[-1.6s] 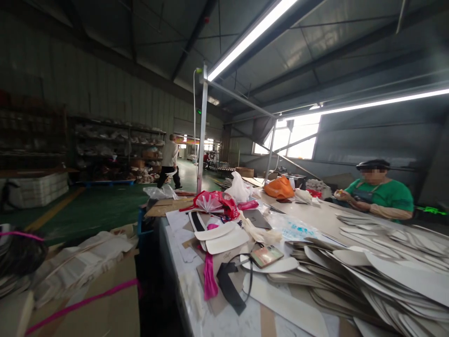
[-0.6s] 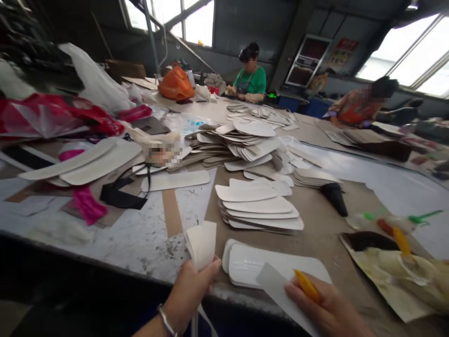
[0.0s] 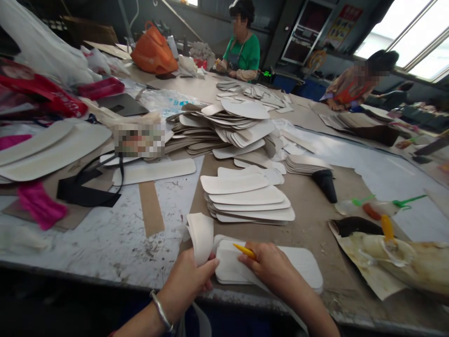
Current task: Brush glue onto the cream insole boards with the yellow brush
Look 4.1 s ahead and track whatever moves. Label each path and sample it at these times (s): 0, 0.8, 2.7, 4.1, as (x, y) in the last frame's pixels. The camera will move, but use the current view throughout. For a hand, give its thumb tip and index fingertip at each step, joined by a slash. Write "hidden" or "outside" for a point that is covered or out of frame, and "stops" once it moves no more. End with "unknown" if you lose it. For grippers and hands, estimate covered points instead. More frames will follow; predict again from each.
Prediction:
yellow glue brush: (248, 253) (269, 268) (337, 281) (337, 287)
cream insole board: (270, 266) (270, 266) (267, 266) (261, 272)
right hand: (243, 255)/(244, 259) (267, 269)/(269, 273) (329, 274)/(320, 266) (326, 276)/(317, 279)

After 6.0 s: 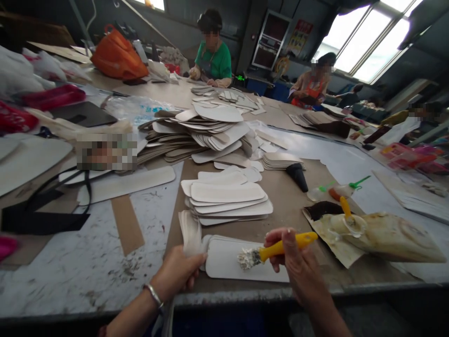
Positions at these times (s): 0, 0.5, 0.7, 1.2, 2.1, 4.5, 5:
yellow glue brush: (277, 249) (258, 267) (258, 269) (302, 269) (267, 281) (237, 260) (315, 272)
bundle of cream fabric strips: (191, 239) (196, 247) (196, 246) (195, 246) (195, 247) (187, 256) (181, 272)
cream fabric strip: hidden hidden hidden hidden hidden (206, 251) (271, 270)
left hand: (209, 252)/(199, 272) (211, 264)/(194, 285) (212, 263)/(196, 287) (210, 263)/(194, 295) (211, 265)/(199, 290) (209, 270)/(211, 280) (206, 276)/(201, 289)
right hand: (289, 229)/(269, 240) (247, 259)/(251, 263) (246, 259)/(250, 264) (291, 258)/(293, 264) (261, 274)/(256, 270) (209, 261)/(213, 266) (291, 254)/(293, 257)

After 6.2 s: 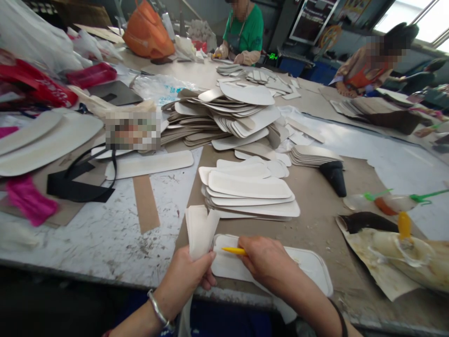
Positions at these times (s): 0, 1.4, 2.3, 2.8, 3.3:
yellow glue brush: (237, 251) (305, 258) (337, 284) (338, 294) (351, 308)
bundle of cream fabric strips: (201, 238) (202, 240) (191, 245) (190, 247) (187, 248)
cream insole board: (272, 265) (272, 265) (256, 272) (254, 277) (255, 284)
cream fabric strip: (261, 276) (247, 258) (246, 260) (246, 265) (247, 276)
left hand: (217, 251)/(214, 266) (220, 258)/(212, 273) (212, 260)/(198, 276) (210, 266)/(192, 283) (206, 268)/(187, 284)
right hand: (242, 251)/(242, 255) (305, 259)/(310, 267) (323, 274)/(321, 285) (321, 280)/(316, 292) (326, 288)/(324, 311)

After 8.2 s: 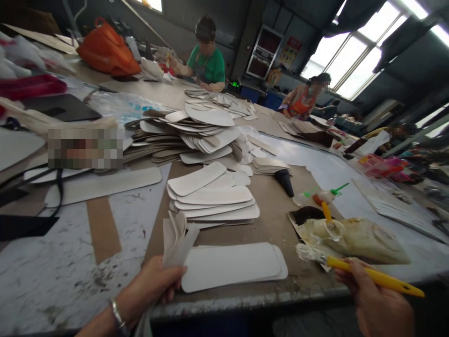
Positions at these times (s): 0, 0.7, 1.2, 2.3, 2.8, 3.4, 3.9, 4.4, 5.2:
yellow glue brush: (321, 248) (236, 280) (229, 278) (252, 293) (299, 276) (222, 254) (249, 266) (225, 261) (200, 256)
bundle of cream fabric strips: (177, 245) (172, 249) (171, 248) (174, 251) (170, 251) (154, 249) (169, 267) (169, 254) (168, 248)
cream fabric strip: hidden hidden hidden hidden hidden (164, 251) (202, 283) (211, 277) (220, 271)
left hand: (189, 267)/(178, 286) (182, 278)/(175, 293) (184, 278)/(174, 296) (186, 275)/(176, 295) (184, 275)/(176, 292) (169, 261)/(172, 277) (188, 283)/(190, 290) (184, 272)/(178, 281) (183, 264)/(177, 274)

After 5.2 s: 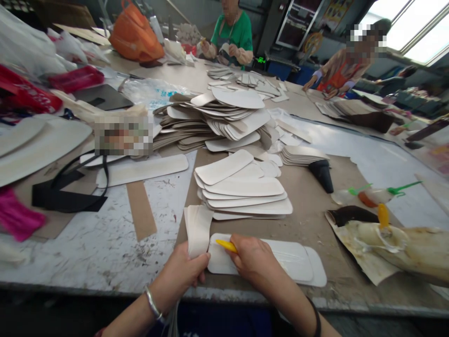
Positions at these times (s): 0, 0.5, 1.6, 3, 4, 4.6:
yellow glue brush: (228, 246) (284, 267) (316, 265) (331, 238) (274, 263) (279, 266)
bundle of cream fabric strips: (199, 235) (203, 236) (204, 236) (182, 176) (206, 233) (211, 237)
cream insole board: (261, 257) (261, 257) (261, 257) (255, 197) (250, 197) (250, 197)
cream fabric strip: (249, 265) (250, 266) (251, 264) (255, 198) (250, 197) (250, 197)
left hand: (213, 253)/(208, 261) (218, 253)/(209, 261) (221, 255)/(208, 264) (206, 191)/(200, 202) (225, 251)/(214, 263) (230, 254)/(212, 271)
right hand: (235, 249)/(234, 253) (280, 269)/(281, 274) (316, 265)/(316, 273) (330, 209)/(319, 217) (288, 248)/(268, 254) (271, 249)/(271, 258)

